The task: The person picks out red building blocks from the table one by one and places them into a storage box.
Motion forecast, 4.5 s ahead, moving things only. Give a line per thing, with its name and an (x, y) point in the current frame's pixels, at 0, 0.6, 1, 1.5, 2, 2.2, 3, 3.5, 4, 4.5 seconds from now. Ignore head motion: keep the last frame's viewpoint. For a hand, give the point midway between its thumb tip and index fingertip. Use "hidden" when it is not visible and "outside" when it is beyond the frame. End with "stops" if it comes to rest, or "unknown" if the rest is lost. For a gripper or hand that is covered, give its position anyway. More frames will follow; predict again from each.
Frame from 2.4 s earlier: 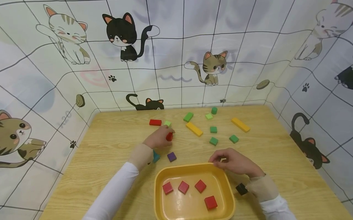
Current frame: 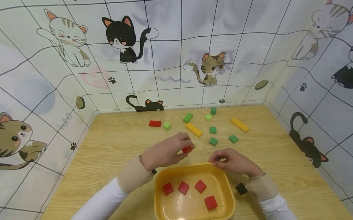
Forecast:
red square block: (187, 149) (196, 179) hidden hidden hidden hidden hidden (196, 210) stops
left hand: (192, 154) (202, 182) (203, 198) (205, 215) outside outside outside (209, 205) (204, 163) (184, 133)

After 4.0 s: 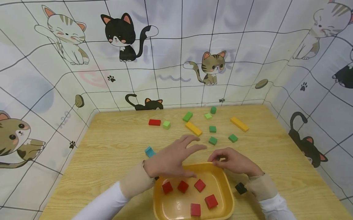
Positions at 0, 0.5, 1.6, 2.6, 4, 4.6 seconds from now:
red rectangular block: (154, 122) (154, 122) (154, 122) (158, 124) (169, 135) (180, 155)
left hand: (204, 162) (184, 133) (162, 122) (161, 125) (174, 137) (184, 159)

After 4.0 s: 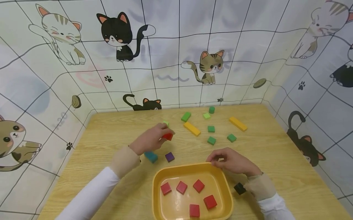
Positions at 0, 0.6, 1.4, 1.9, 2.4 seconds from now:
red rectangular block: (167, 136) (178, 156) (182, 202) (178, 215) hidden
left hand: (172, 138) (183, 159) (185, 205) (181, 216) (185, 219)

